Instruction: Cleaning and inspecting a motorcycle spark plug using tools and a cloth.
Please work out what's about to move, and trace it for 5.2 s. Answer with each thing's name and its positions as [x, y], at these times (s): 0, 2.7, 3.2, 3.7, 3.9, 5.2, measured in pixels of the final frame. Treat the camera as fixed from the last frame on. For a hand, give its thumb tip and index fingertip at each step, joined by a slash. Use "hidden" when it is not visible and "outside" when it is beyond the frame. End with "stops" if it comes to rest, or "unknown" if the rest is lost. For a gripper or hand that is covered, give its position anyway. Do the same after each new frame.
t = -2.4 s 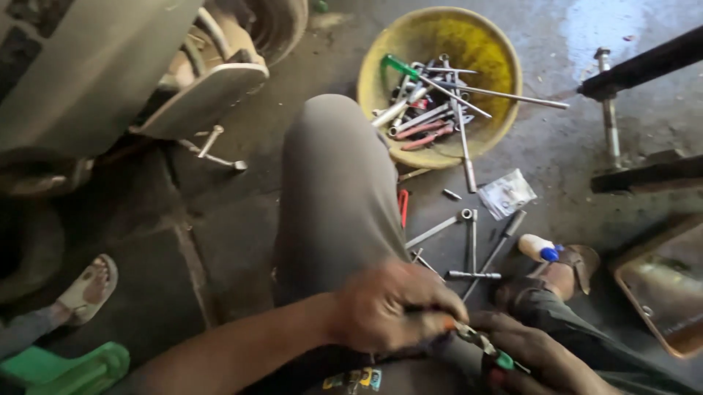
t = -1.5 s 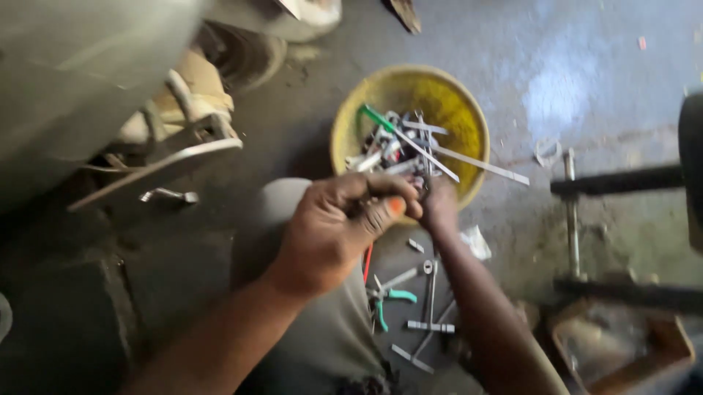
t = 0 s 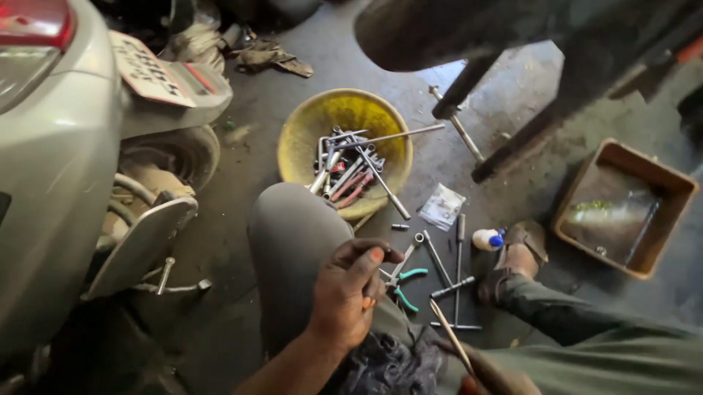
long green-handled screwdriver: [466, 362] hidden hidden [409, 318] [405, 315] [390, 306]
small cylindrical metal plug: hidden [322, 247] [338, 249] hidden hidden [348, 193]
left hand: [374, 254]/[381, 253] [314, 256]/[312, 244] [330, 240]/[334, 245] [379, 260]/[386, 257] [361, 261]/[387, 243] [338, 169]/[339, 157]

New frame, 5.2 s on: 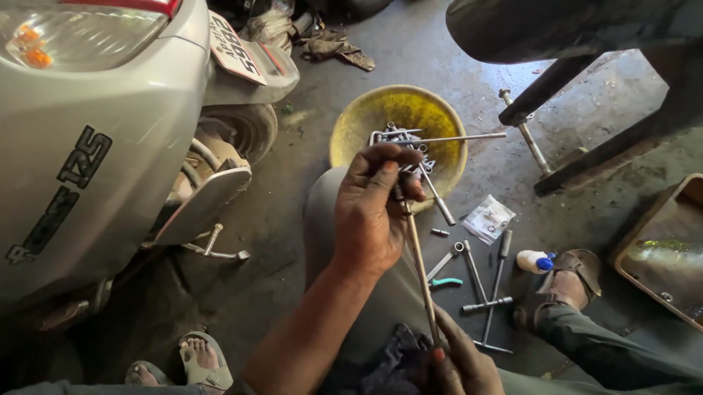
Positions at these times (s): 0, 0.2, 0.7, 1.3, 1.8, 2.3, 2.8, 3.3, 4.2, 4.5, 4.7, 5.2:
long green-handled screwdriver: [429, 311] [433, 311] [432, 311] [434, 313] [454, 309] [393, 295] [394, 299] [395, 292] [423, 307] [420, 312] [427, 318] [428, 311]
small cylindrical metal plug: [399, 191] [400, 192] [402, 192] [397, 193] [361, 194] [298, 202] [317, 218] [331, 211] hidden hidden hidden [398, 191]
left hand: [392, 166]/[396, 154] [390, 167]/[394, 156] [389, 166]/[394, 155] [386, 174]/[392, 155] [353, 206]/[365, 180] [282, 194]/[299, 193] [302, 189]/[328, 196] [316, 183]/[340, 190] [432, 167]/[436, 186] [438, 162]/[444, 187] [448, 169]/[444, 190] [382, 174]/[400, 181]
right hand: [440, 356]/[441, 316] [442, 354]/[443, 312] [443, 351]/[440, 312] [445, 352]/[443, 314] [463, 351]/[457, 320] [397, 323]/[390, 289] [396, 326]/[388, 290] [391, 312]/[383, 281] [426, 225]/[407, 214] [427, 226]/[406, 237] [438, 230]/[418, 234] [435, 221]/[414, 215]

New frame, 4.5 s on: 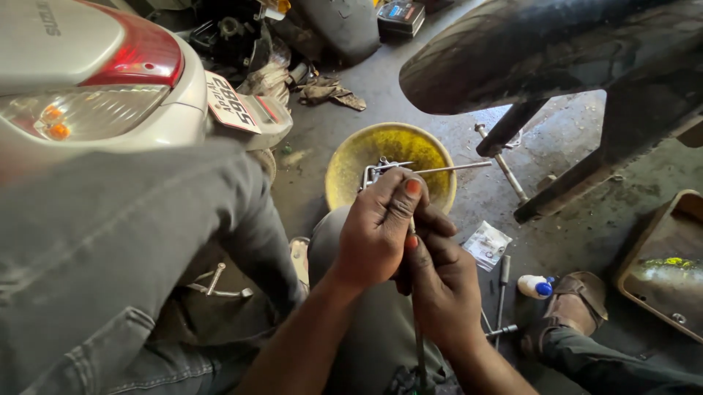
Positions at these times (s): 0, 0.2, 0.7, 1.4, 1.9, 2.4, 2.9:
long green-handled screwdriver: [418, 327] [425, 332] [425, 325] [411, 341] [431, 350] [453, 360] hidden
small cylindrical metal plug: hidden hidden [382, 211] [361, 231] [405, 244] [442, 255] [495, 279]
left hand: [413, 182]/[422, 205] [424, 188]/[425, 207] [366, 196]/[384, 201] [378, 238]/[374, 223] [317, 241]/[320, 219] [448, 270]/[450, 251] [491, 291]/[494, 271]
right hand: [414, 242]/[397, 253] [424, 245]/[407, 250] [420, 236]/[402, 232] [396, 250]/[381, 261] unknown

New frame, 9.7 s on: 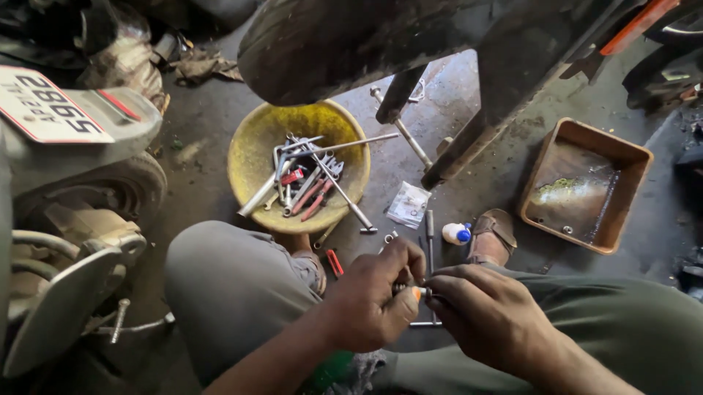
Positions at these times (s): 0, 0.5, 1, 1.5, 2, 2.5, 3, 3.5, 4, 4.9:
small cylindrical metal plug: [415, 291] [414, 295] [416, 282] [395, 272] [370, 312] [374, 324] [376, 325] [374, 318] [375, 314] [375, 303]
left hand: [415, 291]/[415, 271] [410, 292]/[413, 277] [412, 280]/[411, 266] [391, 288]/[402, 267] [357, 320]/[365, 301] [358, 335]/[364, 319] [360, 336]/[368, 326] [367, 324]/[368, 302] [362, 321]/[369, 304] [362, 312]/[365, 297]
right hand: [434, 304]/[432, 283] [419, 332]/[411, 313] [416, 320]/[417, 305] [433, 285]/[434, 270] [376, 331]/[384, 317] [377, 338]/[389, 321] [377, 343]/[386, 327] [381, 333]/[389, 312] [382, 327]/[389, 310] [380, 318]/[389, 301]

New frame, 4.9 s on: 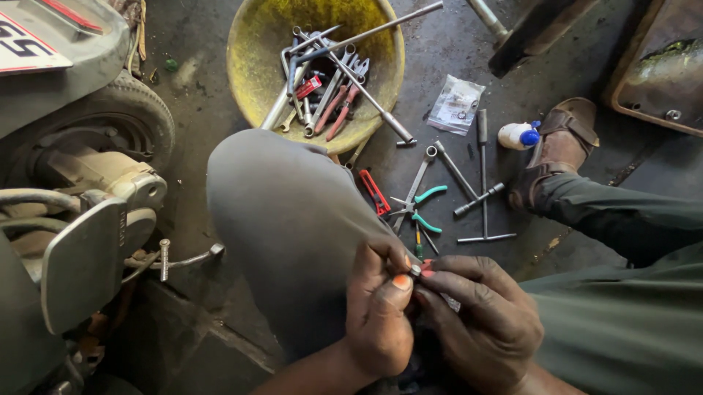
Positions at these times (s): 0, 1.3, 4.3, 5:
small cylindrical metal plug: [414, 271] [413, 279] hidden [505, 171]
left hand: [400, 283]/[402, 263] [401, 289]/[403, 282] [472, 181]/[470, 168] [507, 146]/[518, 143]
right hand: [422, 287]/[431, 271] [420, 292]/[430, 278] [493, 192]/[491, 175] [526, 184]/[524, 168]

